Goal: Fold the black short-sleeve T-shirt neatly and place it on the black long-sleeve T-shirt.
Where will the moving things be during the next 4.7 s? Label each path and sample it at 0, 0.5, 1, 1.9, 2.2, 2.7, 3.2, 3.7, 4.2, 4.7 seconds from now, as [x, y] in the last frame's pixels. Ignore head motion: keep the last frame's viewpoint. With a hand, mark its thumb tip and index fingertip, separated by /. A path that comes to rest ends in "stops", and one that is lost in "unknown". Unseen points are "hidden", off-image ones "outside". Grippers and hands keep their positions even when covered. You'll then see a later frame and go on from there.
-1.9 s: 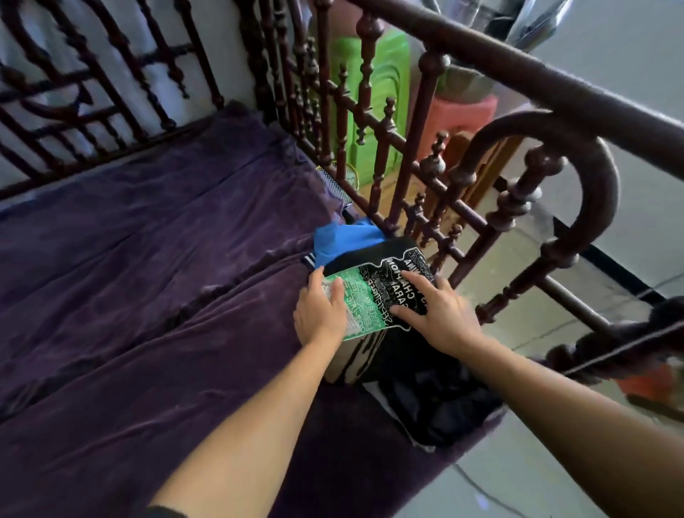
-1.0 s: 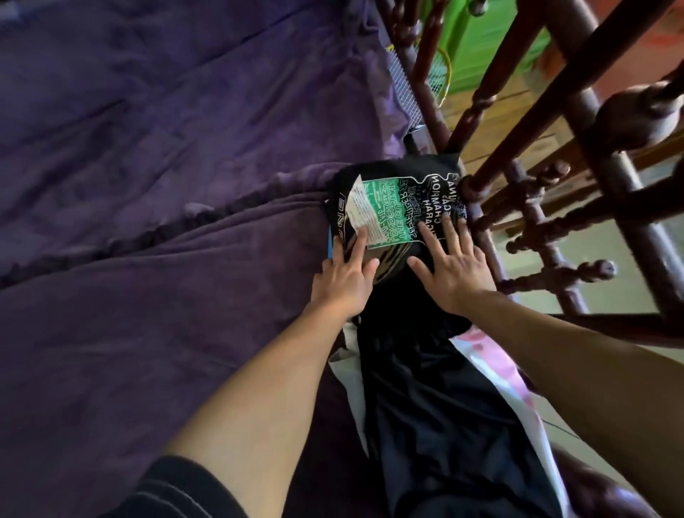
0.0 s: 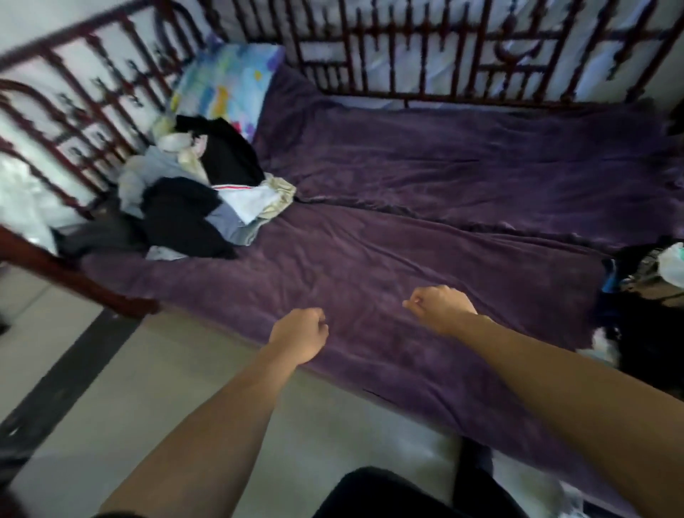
plain black T-shirt: [182, 217] [182, 217] [182, 217] [170, 204] [140, 166] [69, 144] [51, 155] [48, 150] [30, 115] [49, 139]
left hand: [325, 322]/[324, 317] [173, 286]/[175, 281] [115, 231]/[120, 231] [157, 194]/[157, 194] [128, 129]/[115, 131] outside outside [66, 119]/[61, 123] outside [36, 76]/[32, 75]
right hand: [402, 301]/[412, 306] [253, 250]/[268, 255] [190, 214]/[204, 221] [179, 211]/[178, 211] [166, 151]/[174, 151] [117, 175]/[148, 144] [96, 98]/[93, 107] [10, 33]/[24, 51] [99, 138]/[97, 135] [46, 64]/[47, 64]

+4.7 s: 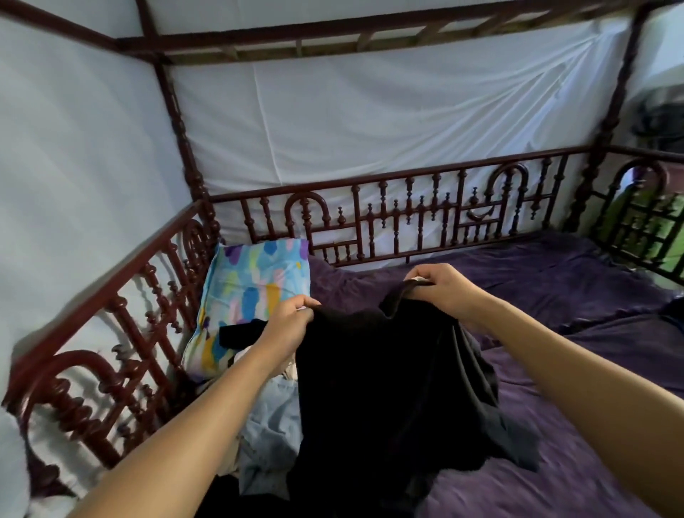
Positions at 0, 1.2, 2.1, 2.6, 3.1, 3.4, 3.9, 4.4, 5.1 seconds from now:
plain black T-shirt: [385, 395] [415, 341] [505, 301] [585, 366] [629, 368] [629, 368] [580, 384] [600, 393] [590, 373]
left hand: [313, 316]/[325, 316] [355, 202]/[354, 210] [412, 193]/[413, 188] [549, 255]/[556, 258] [589, 314]/[582, 310] [555, 387]/[557, 390] [536, 482]/[535, 475] [556, 513]/[556, 499] [515, 440]/[506, 430]
right hand: [397, 294]/[402, 294] [569, 270]/[563, 275] [604, 272]/[622, 295] outside outside outside outside outside [647, 380]/[639, 375]

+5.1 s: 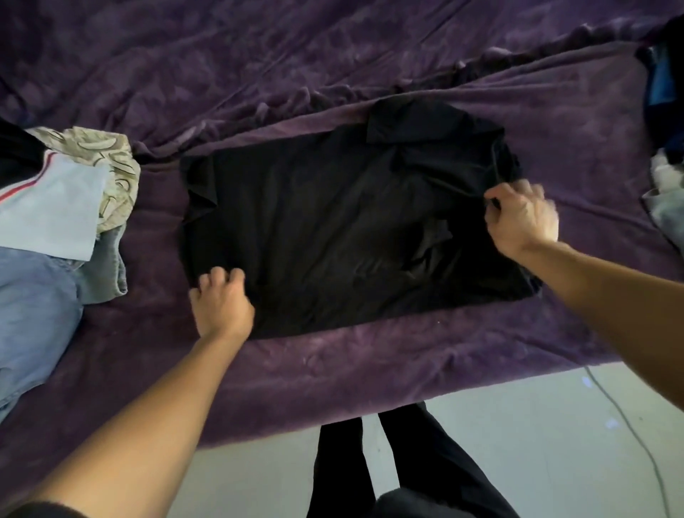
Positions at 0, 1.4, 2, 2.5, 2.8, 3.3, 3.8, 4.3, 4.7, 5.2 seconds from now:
plain black T-shirt: [358, 224] [365, 183] [368, 228] [366, 235] [372, 239] [377, 249] [374, 242] [306, 252] [308, 256] [312, 263]
left hand: [238, 299]/[237, 280] [278, 147]/[265, 128] [213, 240]/[212, 215] [210, 241]/[204, 224] [218, 251]/[210, 235] [364, 244]/[371, 223] [400, 271]/[415, 256] [233, 285]/[238, 274] [361, 243]/[354, 214] [305, 232]/[299, 216]
right hand: [494, 207]/[492, 194] [483, 50]/[475, 44] [495, 233]/[484, 237] [457, 217]/[451, 209] [442, 273]/[446, 275] [477, 230]/[490, 232] [486, 215]/[490, 203] [320, 271]/[312, 253] [379, 333]/[366, 308] [383, 238]/[385, 229]

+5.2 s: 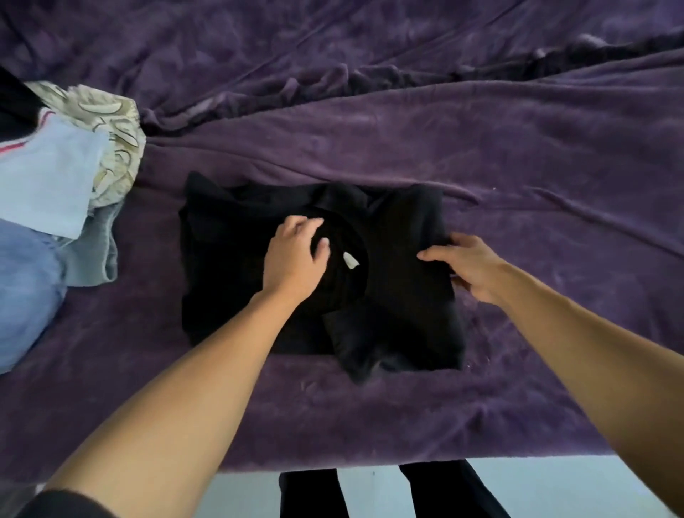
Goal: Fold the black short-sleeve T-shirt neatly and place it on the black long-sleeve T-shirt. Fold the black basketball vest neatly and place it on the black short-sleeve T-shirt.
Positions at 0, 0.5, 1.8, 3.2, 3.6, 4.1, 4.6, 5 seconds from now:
plain black T-shirt: [326, 280] [235, 277] [522, 372] outside outside stops
left hand: [323, 238]/[319, 218] [90, 281]/[99, 273] [484, 250]/[478, 208] outside outside outside outside outside
right hand: [417, 258]/[420, 246] [173, 255]/[202, 235] [579, 382]/[606, 334] outside outside outside outside outside

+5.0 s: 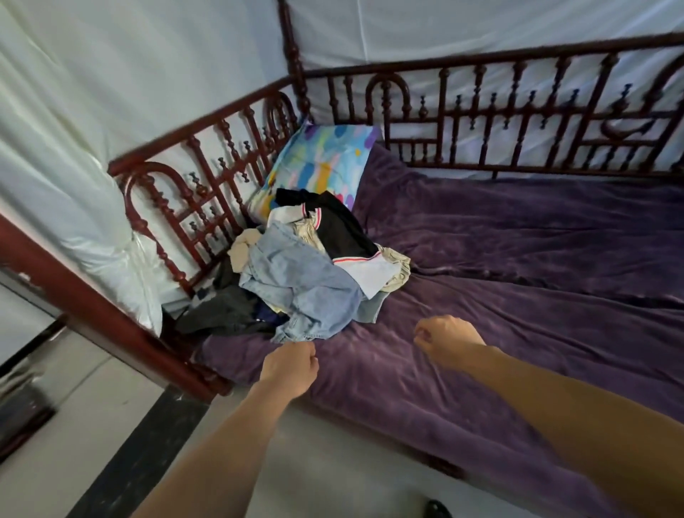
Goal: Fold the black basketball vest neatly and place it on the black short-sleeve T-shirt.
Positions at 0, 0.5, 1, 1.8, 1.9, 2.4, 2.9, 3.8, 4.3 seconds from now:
black number 23 basketball jersey with white sleeves: [340, 235] [340, 235] [340, 235] [331, 220] [332, 220] [359, 209] [345, 204] [454, 291] [534, 365]
left hand: [315, 353]/[313, 355] [287, 266]/[285, 271] [286, 237]/[290, 233] [315, 230]/[325, 214] [321, 226]/[330, 222] [312, 162]/[320, 160] [302, 122]/[302, 119] [528, 194]/[519, 194] [639, 296]/[651, 290]
right hand: [416, 335]/[418, 335] [361, 275]/[363, 278] [326, 240]/[329, 240] [339, 223]/[330, 220] [339, 221]/[333, 219] [374, 177]/[385, 185] [383, 133]/[395, 131] [571, 316]/[563, 329] outside

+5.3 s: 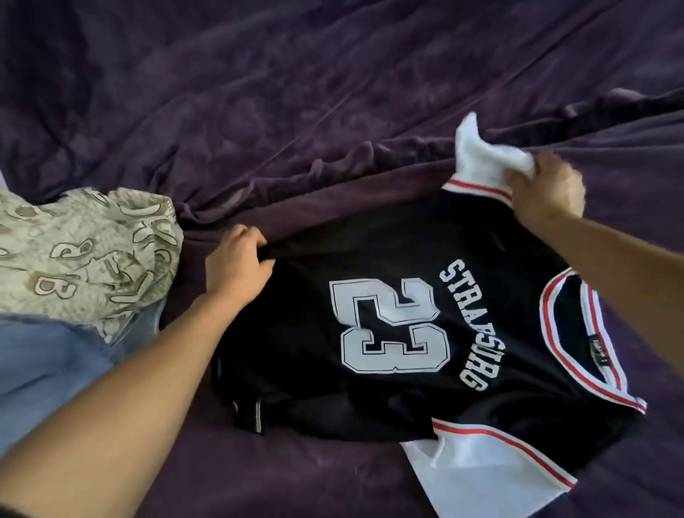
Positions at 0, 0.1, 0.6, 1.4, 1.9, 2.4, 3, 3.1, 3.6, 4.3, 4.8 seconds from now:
black number 23 basketball jersey with white sleeves: [411, 326] [406, 300] [400, 293] [390, 364] [394, 355] [389, 362] [395, 297] [395, 297] [408, 293] [407, 321] [395, 326]
left hand: [271, 256]/[263, 242] [267, 226]/[261, 211] [276, 355]/[255, 339] [214, 494]/[209, 462] [309, 471]/[318, 457] [297, 481]/[310, 452] [262, 358]/[253, 334] [269, 361]/[263, 332] [292, 256]/[283, 236] [248, 277]/[246, 259] [251, 316]/[258, 296]
right hand: [515, 172]/[533, 170] [534, 129]/[556, 119] [418, 373]/[426, 356] [499, 501]/[481, 474] outside [621, 506]/[588, 486] [553, 272]/[585, 256] [513, 294]/[530, 260] [511, 178]/[514, 168] [565, 288]/[571, 248] [489, 322]/[517, 261]

